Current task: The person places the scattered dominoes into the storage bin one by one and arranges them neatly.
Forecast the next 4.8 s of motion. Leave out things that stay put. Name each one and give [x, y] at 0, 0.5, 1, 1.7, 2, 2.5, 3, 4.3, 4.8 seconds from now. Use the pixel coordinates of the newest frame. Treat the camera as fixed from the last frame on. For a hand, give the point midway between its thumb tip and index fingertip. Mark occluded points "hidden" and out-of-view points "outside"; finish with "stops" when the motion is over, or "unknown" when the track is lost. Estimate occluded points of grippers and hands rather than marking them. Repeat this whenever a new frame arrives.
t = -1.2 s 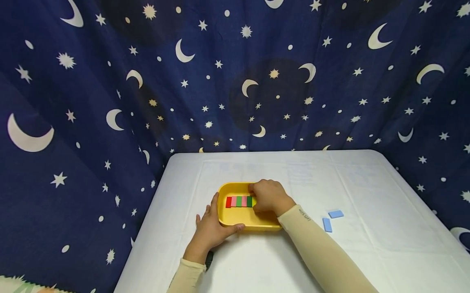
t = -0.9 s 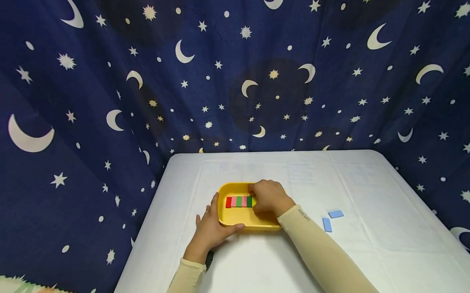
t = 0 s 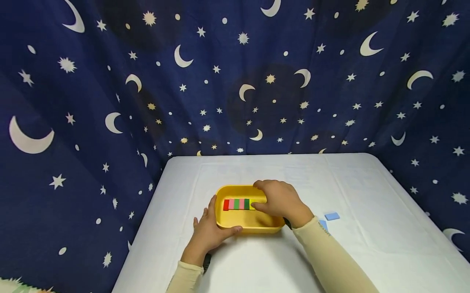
right hand: [261, 197] [283, 198] [307, 199] [306, 200] [307, 201] [317, 197] [334, 197] [338, 209] [338, 209]

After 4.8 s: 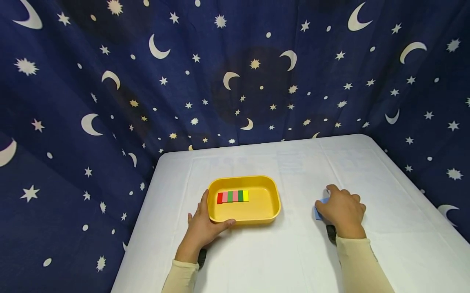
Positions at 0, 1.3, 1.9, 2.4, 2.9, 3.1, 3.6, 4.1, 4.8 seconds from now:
light blue domino: [325, 201] [325, 200] [325, 200] [321, 197] [305, 187] [296, 178] [268, 165] [249, 168] [242, 173]
right hand: [331, 196] [331, 195] [330, 195] [327, 191] [312, 180] [303, 173] [274, 160] [256, 165] [248, 170]

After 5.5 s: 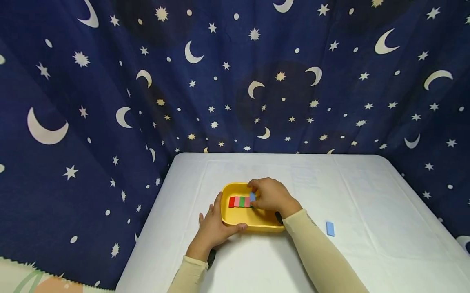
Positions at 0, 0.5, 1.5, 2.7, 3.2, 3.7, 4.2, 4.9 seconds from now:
light blue domino: [253, 197] [261, 201] stops
right hand: [257, 196] [268, 200] [270, 202] [272, 195] [291, 193] [308, 202] [315, 201] [327, 209]

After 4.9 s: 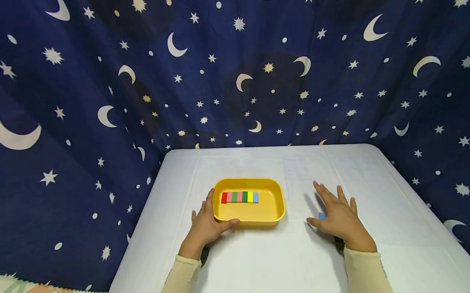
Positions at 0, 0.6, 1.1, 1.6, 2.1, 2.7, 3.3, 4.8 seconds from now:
light blue domino: [322, 216] [322, 216] [323, 216] [323, 216] [322, 215] [319, 213] [296, 189] [251, 188]
right hand: [319, 202] [327, 211] [328, 215] [328, 215] [327, 214] [325, 213] [301, 188] [255, 188]

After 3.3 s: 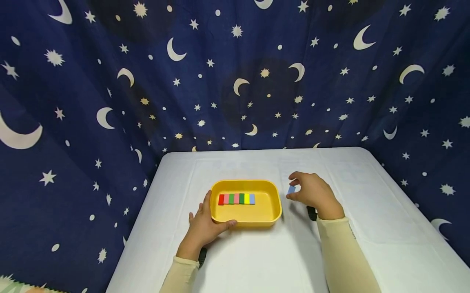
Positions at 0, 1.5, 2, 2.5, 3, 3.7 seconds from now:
light blue domino: [292, 190] [248, 189] [255, 197] stops
right hand: [297, 189] [252, 189] [260, 195] [262, 197] stops

